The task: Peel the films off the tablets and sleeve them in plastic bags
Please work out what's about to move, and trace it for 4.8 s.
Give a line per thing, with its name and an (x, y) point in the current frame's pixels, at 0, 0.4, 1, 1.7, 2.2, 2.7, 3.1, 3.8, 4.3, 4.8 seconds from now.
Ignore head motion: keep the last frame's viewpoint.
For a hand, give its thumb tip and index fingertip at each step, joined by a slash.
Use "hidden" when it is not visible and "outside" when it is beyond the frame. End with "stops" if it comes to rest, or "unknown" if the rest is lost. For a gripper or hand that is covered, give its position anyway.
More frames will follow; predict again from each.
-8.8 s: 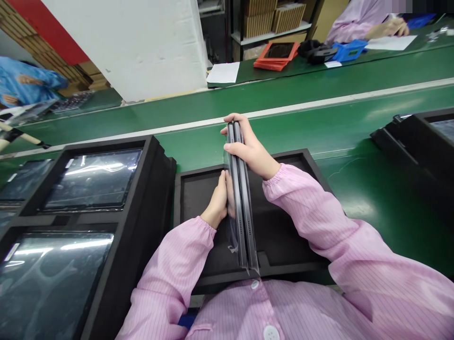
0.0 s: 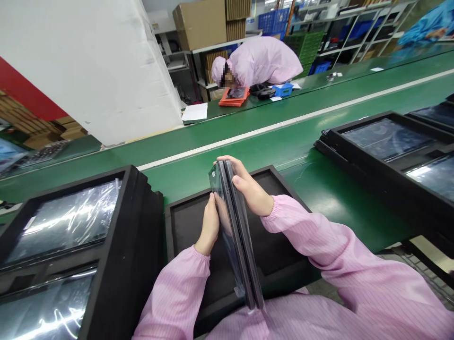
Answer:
pair of gray tablets: (236, 233) (238, 239) (239, 249) (242, 239) (245, 246) (242, 252) (225, 214) (223, 215) (222, 214) (221, 229)
right hand: (230, 176)/(217, 160) (230, 179)/(214, 161) (231, 190)/(210, 170) (229, 177)/(212, 162) (232, 218)/(215, 170) (232, 236)/(220, 179) (241, 299)/(232, 228) (246, 312)/(229, 181) (244, 309)/(225, 183) (238, 279)/(211, 192)

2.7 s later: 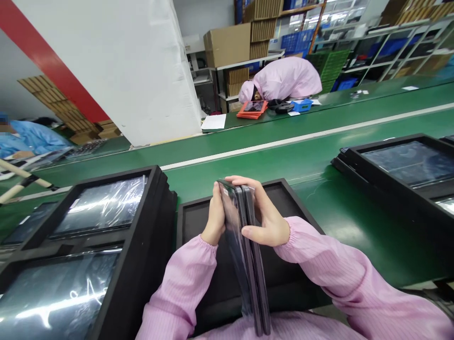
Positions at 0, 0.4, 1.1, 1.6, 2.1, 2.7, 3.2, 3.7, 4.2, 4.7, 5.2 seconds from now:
pair of gray tablets: (246, 255) (234, 216) (232, 217) (231, 217) (229, 229) (232, 246) (239, 252) (239, 250) (238, 217) (241, 230) (222, 232)
left hand: (217, 180)/(232, 187) (206, 174)/(215, 184) (202, 175)/(212, 175) (202, 174)/(213, 177) (203, 182)/(212, 183) (212, 195)/(216, 191) (224, 200)/(225, 197) (217, 187)/(224, 195) (211, 172)/(217, 182) (201, 184)/(205, 187) (179, 169)/(197, 173)
right hand: (238, 236)/(233, 185) (240, 296)/(240, 224) (245, 309)/(240, 188) (243, 305)/(236, 190) (240, 272)/(224, 195) (238, 269)/(233, 205) (243, 266)/(247, 210) (241, 264)/(245, 207) (250, 253)/(237, 206) (251, 263)/(247, 214) (231, 289)/(224, 248)

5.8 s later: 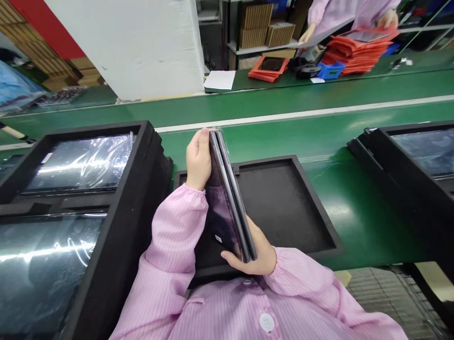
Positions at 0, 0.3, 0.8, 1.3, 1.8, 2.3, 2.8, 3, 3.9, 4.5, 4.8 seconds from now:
pair of gray tablets: (228, 198) (229, 197) (229, 197) (224, 200) (219, 200) (220, 200) (220, 200) (218, 201) (216, 208) (218, 229) (216, 233)
left hand: (206, 127)/(219, 135) (205, 127)/(218, 136) (205, 127)/(217, 137) (201, 127)/(218, 135) (196, 126)/(216, 134) (198, 125)/(216, 133) (198, 124)/(216, 134) (196, 125)/(216, 134) (193, 128)/(214, 137) (194, 138)/(218, 145) (215, 184)/(221, 146)
right hand: (224, 251)/(227, 210) (225, 251)/(228, 209) (225, 251)/(229, 208) (220, 271)/(223, 211) (218, 270)/(219, 213) (217, 268)/(220, 212) (218, 269)/(219, 212) (221, 273)/(219, 214) (238, 294)/(223, 217) (223, 194)/(214, 150) (219, 193)/(206, 140)

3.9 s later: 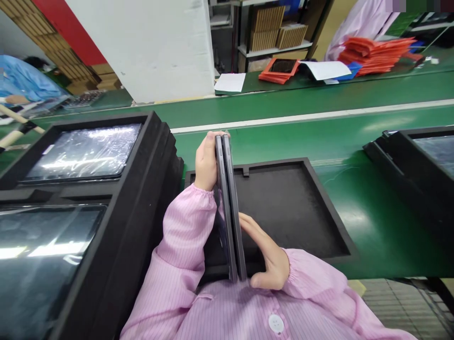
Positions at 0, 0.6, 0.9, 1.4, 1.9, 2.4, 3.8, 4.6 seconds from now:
pair of gray tablets: (230, 208) (234, 227) (232, 230) (239, 236) (241, 236) (242, 238) (248, 237) (252, 241)
left hand: (210, 130)/(228, 139) (213, 140)/(233, 147) (233, 184)/(238, 148) (243, 205)/(243, 153) (245, 202)/(243, 155) (244, 196)/(243, 156) (252, 188)/(249, 188) unknown
right hand: (250, 293)/(235, 217) (239, 193)/(232, 151) (235, 192)/(225, 142) (238, 200)/(235, 150) (242, 196)/(237, 154) (239, 191)/(236, 157) (249, 210)/(248, 185) (241, 243)/(265, 198)

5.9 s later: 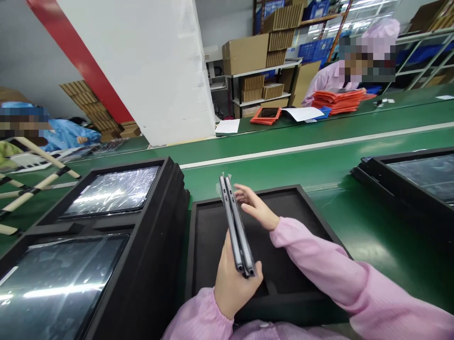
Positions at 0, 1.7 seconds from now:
pair of gray tablets: (236, 227) (229, 241)
left hand: (261, 265)/(245, 240) (232, 266)/(228, 252)
right hand: (237, 212)/(232, 191) (263, 234)/(264, 236)

